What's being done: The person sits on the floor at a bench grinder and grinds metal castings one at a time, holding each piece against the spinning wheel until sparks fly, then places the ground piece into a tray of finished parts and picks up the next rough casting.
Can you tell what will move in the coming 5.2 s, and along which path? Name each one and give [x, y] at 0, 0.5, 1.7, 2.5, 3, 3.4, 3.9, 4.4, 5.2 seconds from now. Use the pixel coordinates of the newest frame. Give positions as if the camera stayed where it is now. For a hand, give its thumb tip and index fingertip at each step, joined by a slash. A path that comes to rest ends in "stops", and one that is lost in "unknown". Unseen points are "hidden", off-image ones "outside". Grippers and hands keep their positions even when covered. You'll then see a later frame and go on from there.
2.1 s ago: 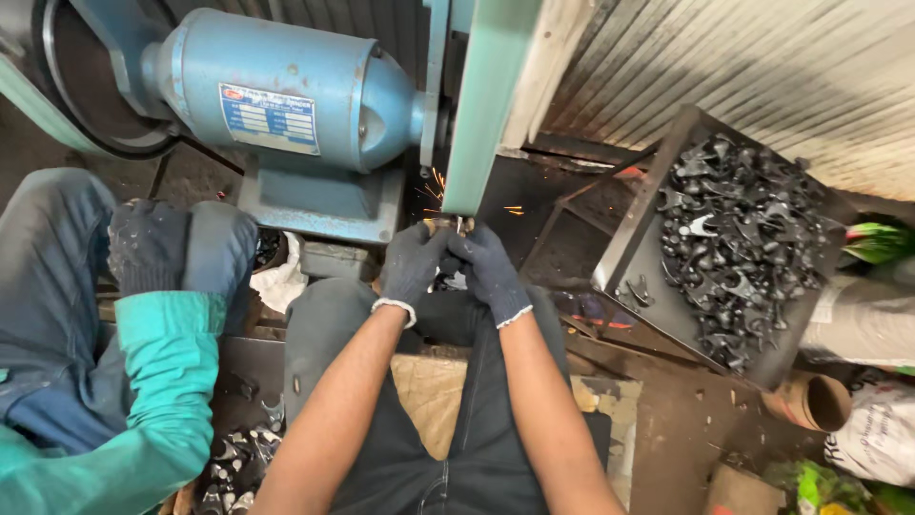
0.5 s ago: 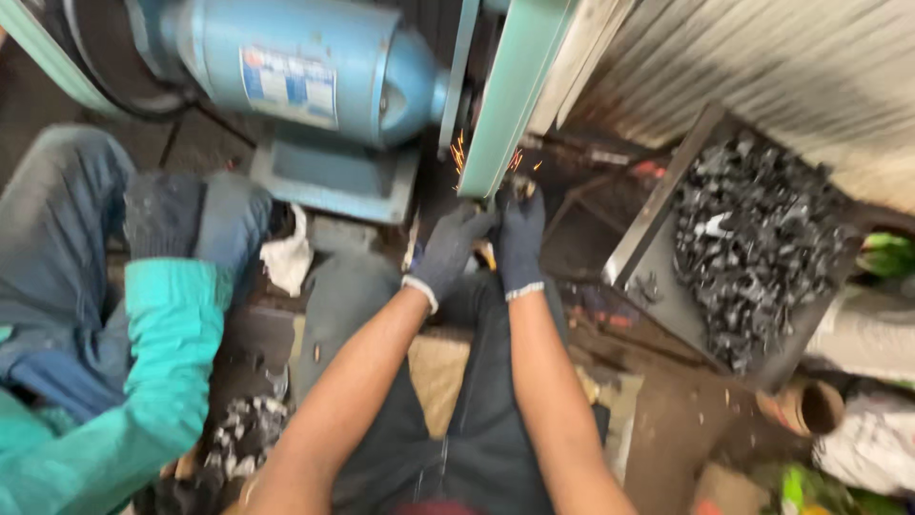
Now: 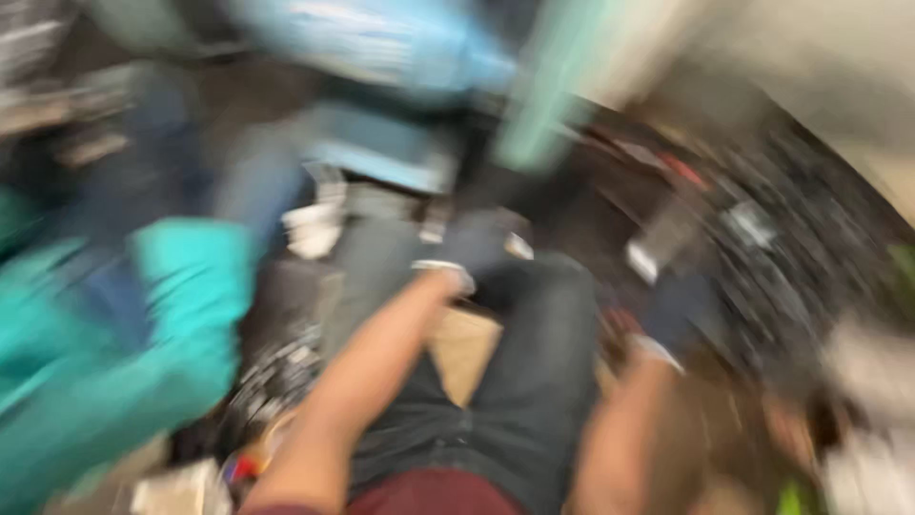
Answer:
forked metal casting: hidden hidden [539, 186] [549, 189] [510, 177] [511, 185] [514, 191] [506, 192] [506, 180]
left hand: [522, 238]/[524, 227] [534, 226]/[528, 212] [526, 186]/[513, 195] [533, 193]/[520, 195] [499, 181]/[495, 189] [510, 184]/[497, 199] [501, 201]/[496, 197] [501, 186]/[493, 187] [496, 187]/[484, 196]
right hand: [664, 247]/[678, 236] [440, 197]/[447, 186] [544, 195]/[543, 191] [550, 201]/[553, 189] [515, 190]/[510, 183] [516, 201]/[511, 203] [524, 199]/[518, 194] [510, 202]/[503, 201] [514, 186]/[508, 185]

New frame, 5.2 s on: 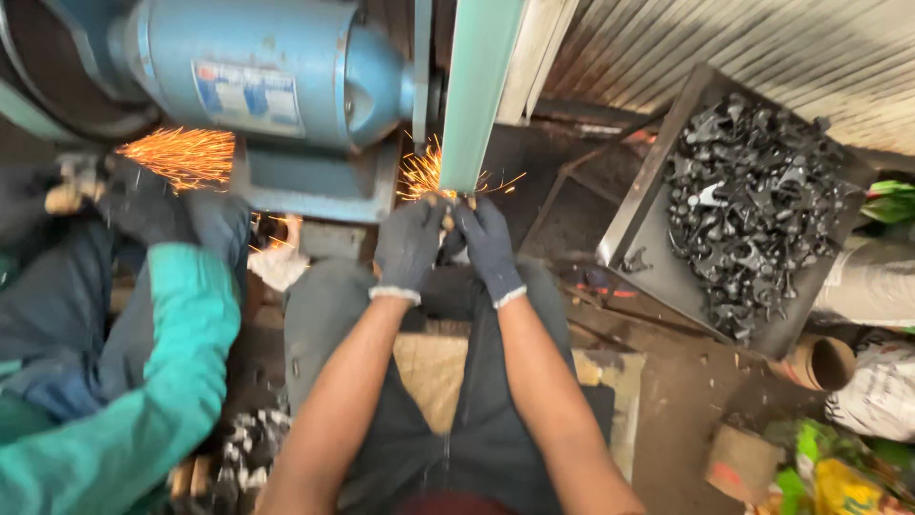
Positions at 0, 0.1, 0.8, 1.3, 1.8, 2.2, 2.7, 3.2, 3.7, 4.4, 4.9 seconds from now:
forked metal casting: [453, 200] [452, 196] [481, 190] [466, 225] [460, 218] [460, 196] [460, 199] [466, 225] [467, 212] [501, 180] hidden
left hand: [443, 211]/[435, 220] [446, 210]/[442, 209] [486, 210]/[480, 200] [454, 228]/[441, 222] [467, 236]/[480, 213] [462, 214]/[455, 209] [452, 204]/[452, 218] [457, 221]/[454, 232] [456, 218]/[459, 214] [481, 220]/[486, 213] [501, 264]/[490, 263]
right hand: [462, 204]/[456, 204] [458, 207]/[454, 208] [500, 198]/[488, 191] [447, 215]/[442, 204] [463, 242]/[457, 230] [463, 204]/[456, 208] [453, 215]/[447, 196] [460, 245]/[454, 216] [459, 233]/[459, 206] [492, 180]/[492, 167] [574, 235]/[583, 225]

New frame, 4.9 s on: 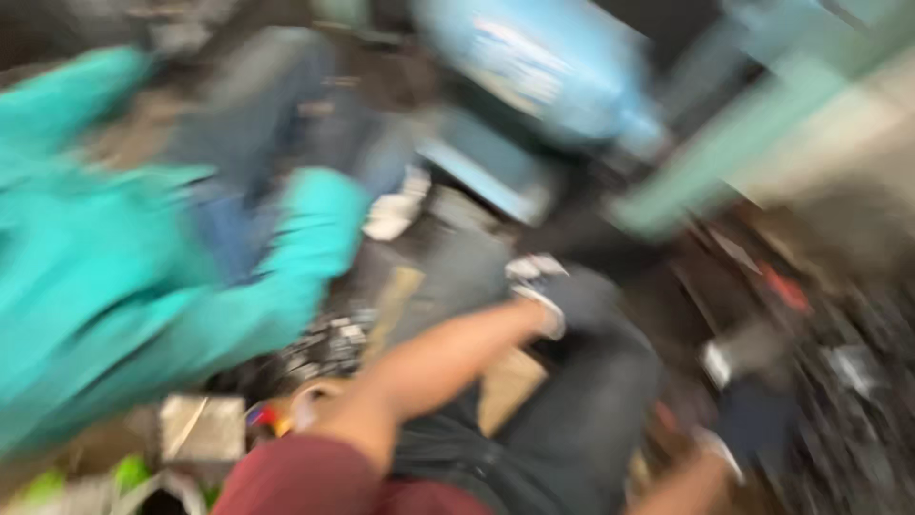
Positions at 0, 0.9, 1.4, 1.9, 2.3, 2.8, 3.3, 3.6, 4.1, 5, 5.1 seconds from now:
forked metal casting: hidden [639, 265] [612, 244] [621, 262] [639, 256] [610, 257] [609, 247] [626, 248] [605, 261] [614, 246] [618, 250]
left hand: [613, 320]/[599, 314] [613, 278]/[617, 261] [609, 236]/[597, 234] [612, 257]/[593, 257] [629, 257]/[610, 262] [609, 256]/[600, 256] [612, 244]/[592, 254] [615, 252]/[603, 252] [589, 255]/[583, 247] [603, 248]/[587, 256] [613, 248]/[599, 258]
right hand: [701, 334]/[714, 329] [617, 285]/[618, 265] [614, 249]/[609, 247] [623, 273]/[618, 259] [637, 265]/[632, 256] [614, 268]/[611, 268] [610, 259]/[602, 261] [619, 260]/[613, 255] [610, 269]/[603, 262] [624, 254]/[616, 250] [630, 254]/[625, 250]

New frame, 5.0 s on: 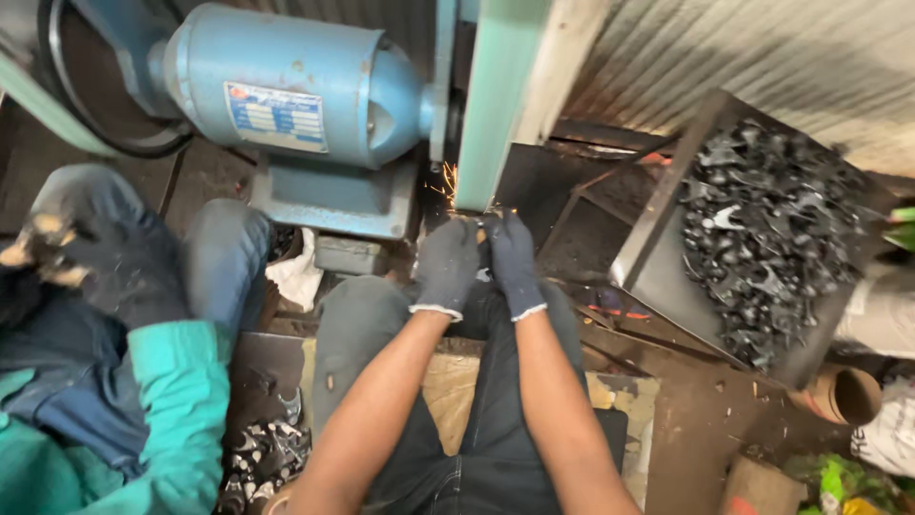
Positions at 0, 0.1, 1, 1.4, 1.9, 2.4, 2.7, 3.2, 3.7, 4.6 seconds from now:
forked metal casting: [482, 217] [487, 219] [477, 254] [458, 221] [473, 238] [467, 240] [467, 231] [474, 243] [499, 196] hidden
left hand: [471, 225]/[465, 237] [479, 221]/[475, 234] [469, 256]/[474, 267] [449, 228]/[455, 246] [461, 238]/[451, 243] [455, 233]/[460, 243] [456, 234]/[462, 241] [463, 240]/[467, 241] [479, 237]/[492, 232] [520, 320]/[520, 312]
right hand: [493, 220]/[486, 219] [498, 217]/[495, 214] [467, 284]/[463, 242] [456, 226]/[452, 236] [469, 256]/[469, 222] [463, 260]/[460, 225] [461, 247]/[455, 228] [470, 258]/[472, 230] [499, 210]/[502, 192] [710, 325]/[735, 338]

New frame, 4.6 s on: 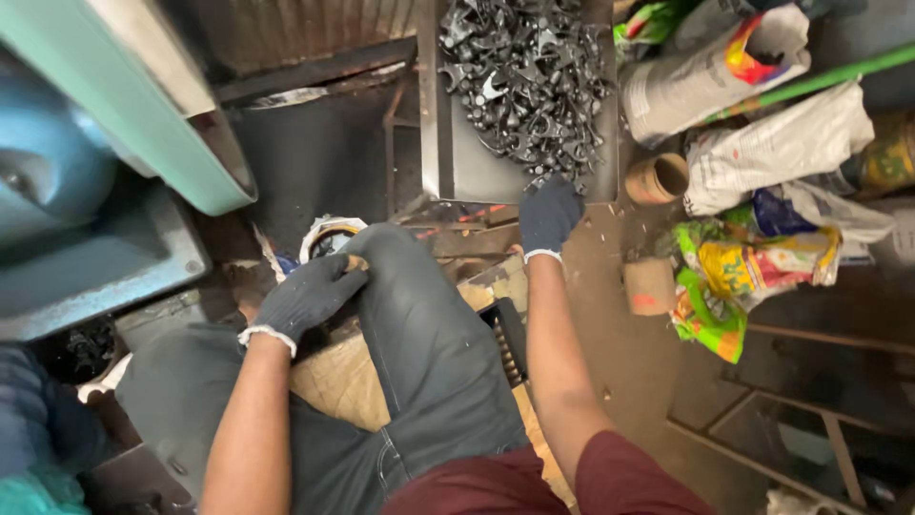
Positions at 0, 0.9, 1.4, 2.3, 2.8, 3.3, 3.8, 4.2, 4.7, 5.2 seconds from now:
forked metal casting: hidden [482, 157] [323, 264] [259, 213] [263, 221] [298, 209] [253, 215] [265, 215] [275, 220] [243, 224]
left hand: [365, 276]/[366, 268] [351, 279]/[348, 260] [325, 278]/[309, 248] [249, 218]/[254, 238] [254, 229]/[245, 226] [285, 221]/[270, 246] [241, 225]/[249, 229] [252, 216]/[258, 234] [267, 240]/[258, 240] [242, 232]/[237, 246]
right hand: [534, 184]/[556, 184] [472, 151]/[478, 138] [326, 266]/[333, 252] [276, 216]/[268, 210] [283, 226]/[273, 217] [306, 214]/[303, 202] [267, 218]/[266, 213] [280, 223]/[276, 226] [283, 220]/[277, 222] [265, 224]/[264, 228]

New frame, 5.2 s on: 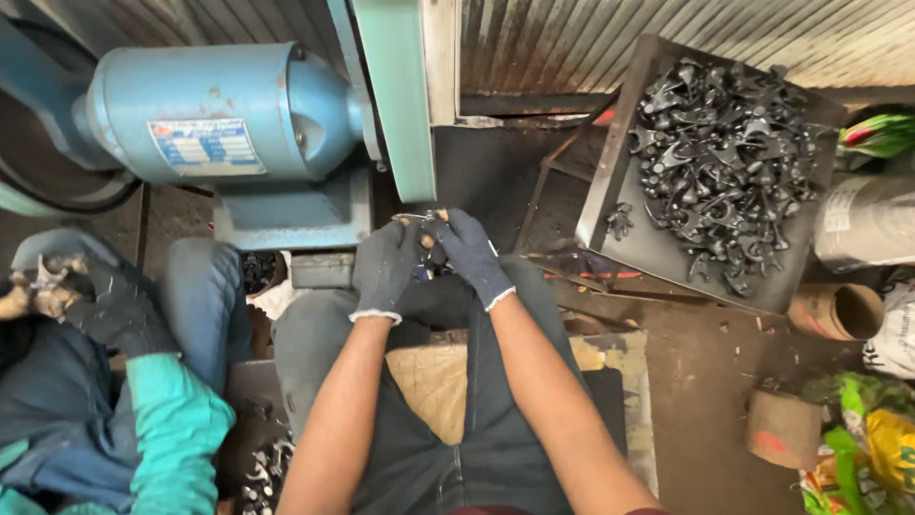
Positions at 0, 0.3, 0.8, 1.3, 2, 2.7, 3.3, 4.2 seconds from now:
forked metal casting: [417, 217] [427, 211] [449, 209] [447, 237] [426, 213] [432, 211] [435, 224] [461, 209]
left hand: [416, 224]/[406, 234] [422, 223]/[415, 228] [442, 215]/[439, 227] [432, 238]/[426, 237] [418, 223]/[423, 229] [419, 219]/[426, 217] [424, 228]/[429, 229] [442, 232]/[442, 236]
right hand: [434, 223]/[430, 226] [442, 220]/[438, 209] [459, 207]/[458, 195] [438, 257]/[448, 229] [421, 227]/[413, 226] [427, 229]/[421, 219] [429, 243]/[421, 221] [456, 213]/[461, 193]

